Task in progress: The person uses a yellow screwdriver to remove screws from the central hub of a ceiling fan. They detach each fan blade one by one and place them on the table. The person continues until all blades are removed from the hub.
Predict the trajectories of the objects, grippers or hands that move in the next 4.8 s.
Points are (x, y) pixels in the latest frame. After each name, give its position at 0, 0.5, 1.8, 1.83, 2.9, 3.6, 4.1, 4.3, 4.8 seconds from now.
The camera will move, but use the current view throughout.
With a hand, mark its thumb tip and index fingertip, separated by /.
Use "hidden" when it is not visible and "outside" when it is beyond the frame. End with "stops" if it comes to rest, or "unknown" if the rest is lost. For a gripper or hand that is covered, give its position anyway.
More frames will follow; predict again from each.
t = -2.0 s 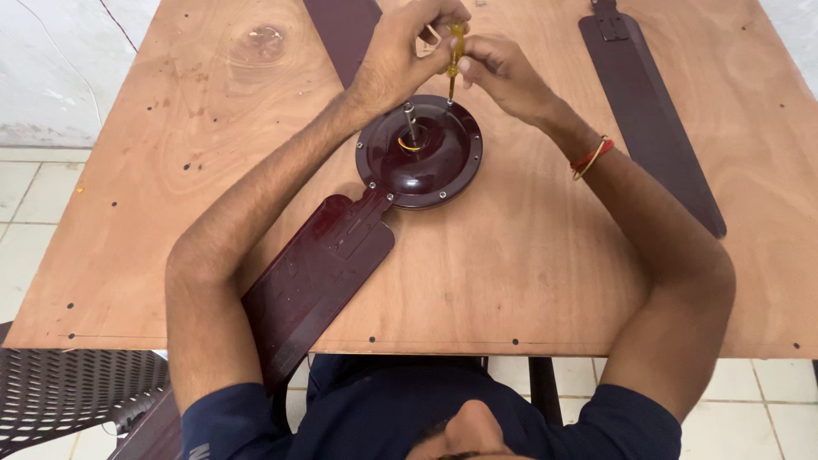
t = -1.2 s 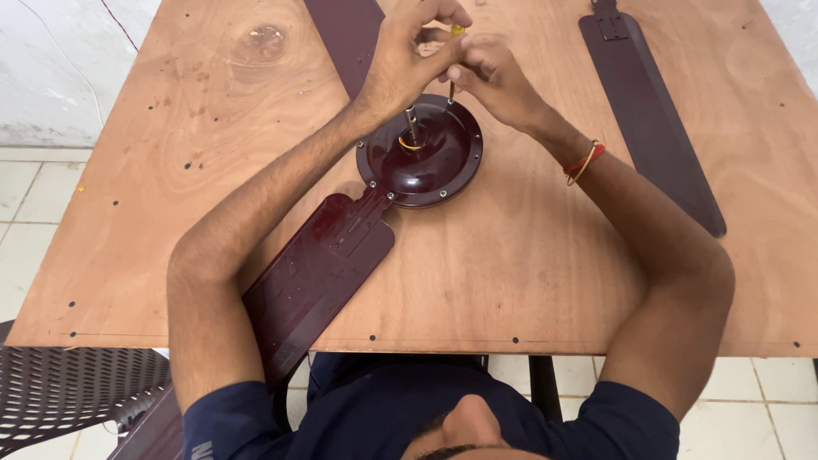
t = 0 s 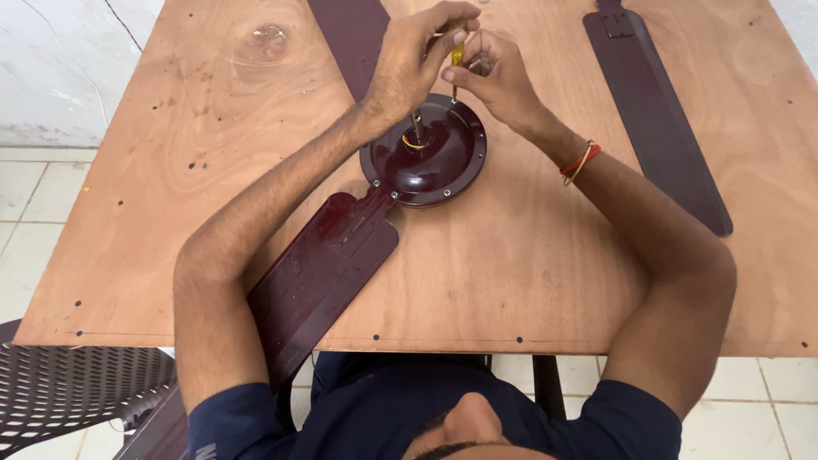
yellow screwdriver: (456, 59) (454, 57) (458, 60) (458, 60) (394, 24) (377, 49) (377, 55) stops
left hand: (462, 31)/(472, 9) (464, 42)/(467, 16) (471, 45)/(460, 25) (471, 45)/(460, 26) (393, 2)/outside (383, 37)/(371, 16) (376, 39)/(379, 24) (370, 48)/(381, 39) (370, 50)/(381, 42)
right hand: (448, 74)/(461, 67) (453, 69)/(441, 61) (444, 71)/(466, 64) (445, 70)/(466, 64) (391, 39)/(388, 34) (372, 62)/(376, 58) (371, 68)/(387, 74) (369, 72)/(382, 73) (369, 68)/(379, 72)

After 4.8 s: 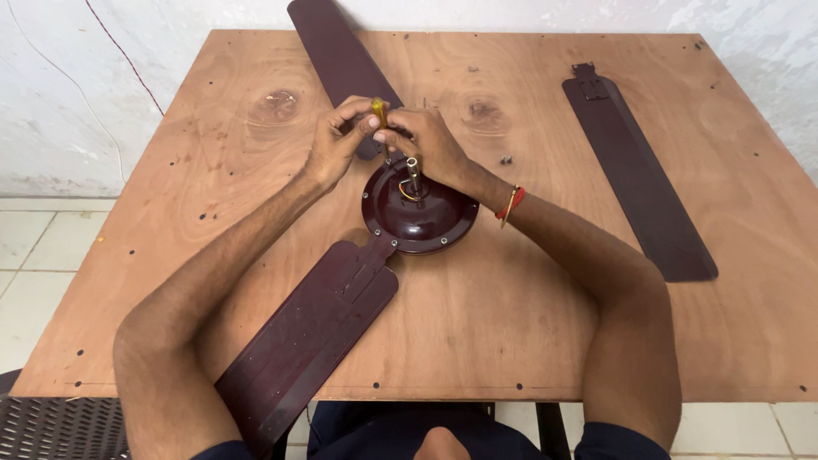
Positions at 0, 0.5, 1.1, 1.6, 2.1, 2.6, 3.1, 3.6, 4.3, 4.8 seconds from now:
yellow screwdriver: (382, 124) (382, 125) (369, 140) (361, 166) (374, 125) (378, 120) stops
left hand: (376, 120)/(385, 112) (379, 122)/(382, 112) (308, 86)/(362, 103) (279, 86)/(331, 98) (286, 86)/(339, 102) (311, 83)/(371, 97) (371, 109)/(383, 98) (374, 109)/(367, 104) (385, 123)/(384, 115) (374, 112)/(384, 107)
right hand: (375, 135)/(384, 138) (376, 140)/(386, 139) (367, 155)/(361, 139) (369, 173)/(353, 160) (373, 137)/(371, 130) (372, 132)/(379, 127) (373, 134)/(383, 135) (373, 141)/(382, 135) (374, 142)/(388, 129) (376, 138)/(382, 137)

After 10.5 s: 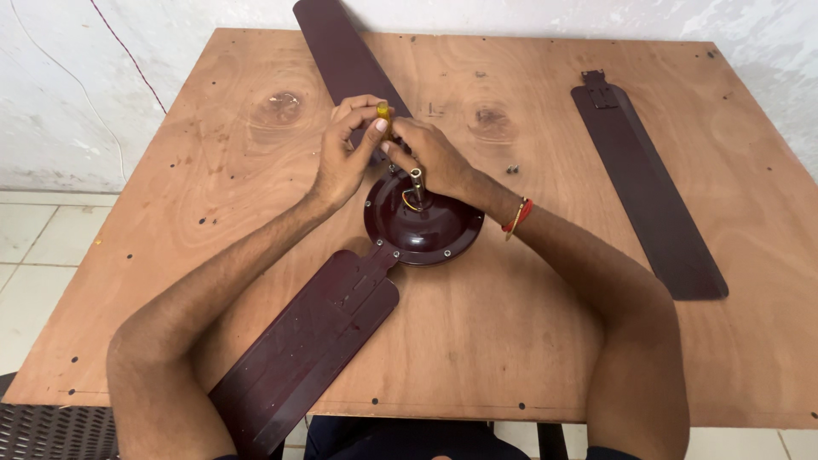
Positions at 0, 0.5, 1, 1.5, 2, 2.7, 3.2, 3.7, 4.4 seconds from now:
yellow screwdriver: (387, 130) (376, 132) (382, 126) (382, 131) (385, 132) (386, 130) (384, 125) (388, 127) (406, 111)
left hand: (384, 125)/(390, 116) (386, 128)/(370, 124) (383, 124)/(381, 119) (387, 127)/(384, 120) (393, 134)/(383, 129) (386, 128)/(391, 122) (380, 124)/(385, 114) (390, 131)/(388, 121) (383, 177)/(393, 165)
right hand: (381, 146)/(386, 140) (377, 150)/(393, 139) (382, 141)/(389, 140) (381, 148)/(385, 141) (376, 151)/(390, 138) (377, 152)/(390, 146) (385, 141)/(391, 141) (382, 149)/(392, 140) (400, 127)/(402, 121)

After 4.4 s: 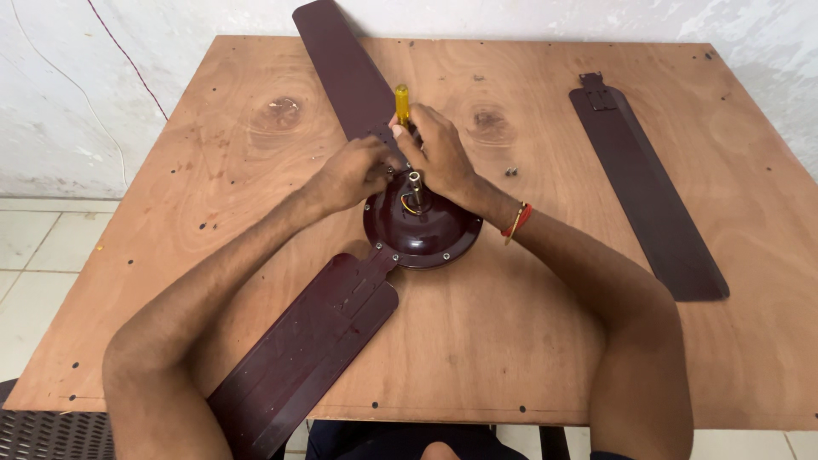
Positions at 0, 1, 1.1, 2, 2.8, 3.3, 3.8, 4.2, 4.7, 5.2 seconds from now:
yellow screwdriver: (404, 115) (405, 134) (405, 135) (520, 124) (515, 125) (449, 180) (435, 217) (435, 218) (437, 215) (443, 216)
small metal screw: (390, 171) (388, 133) (386, 129) (506, 134) (509, 165) stops
left hand: (381, 181)/(392, 169) (382, 131)/(391, 144) (381, 127)/(389, 143) (427, 201)/(435, 178) (425, 199)/(435, 179) (425, 196)/(433, 180) stops
right hand: (398, 131)/(400, 125) (395, 141)/(387, 122) (394, 143)/(387, 121) (510, 132)/(507, 128) (502, 137)/(511, 134) (437, 193)/(432, 174) (426, 238)/(427, 214) (426, 239)/(430, 218) (428, 231)/(419, 210) (437, 228)/(435, 215)

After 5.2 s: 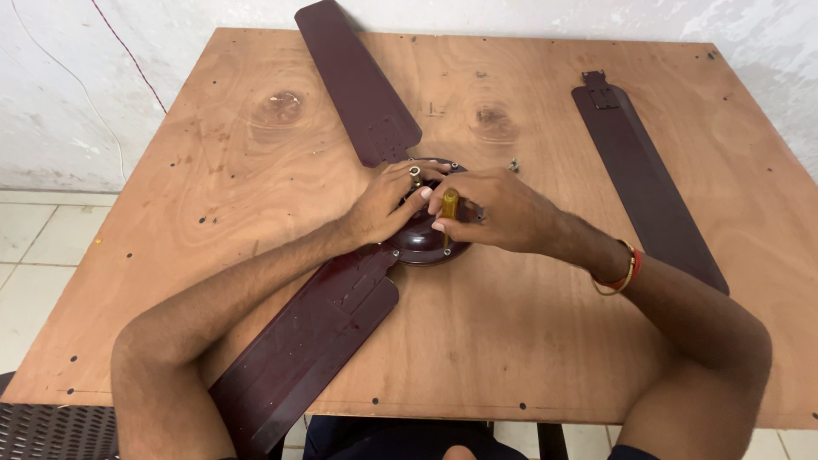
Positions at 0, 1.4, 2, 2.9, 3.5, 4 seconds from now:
yellow screwdriver: (449, 215) (401, 217) stops
left hand: (428, 190)/(441, 180) (430, 210)/(436, 188) (402, 207)/(413, 195) (397, 207)/(383, 185) (404, 218)/(387, 179) (406, 226)/(382, 190)
right hand: (443, 227)/(440, 214) (390, 232)/(373, 185) (398, 224)/(388, 210) (395, 224)/(389, 223) (400, 219)/(390, 216) (392, 233)/(393, 223)

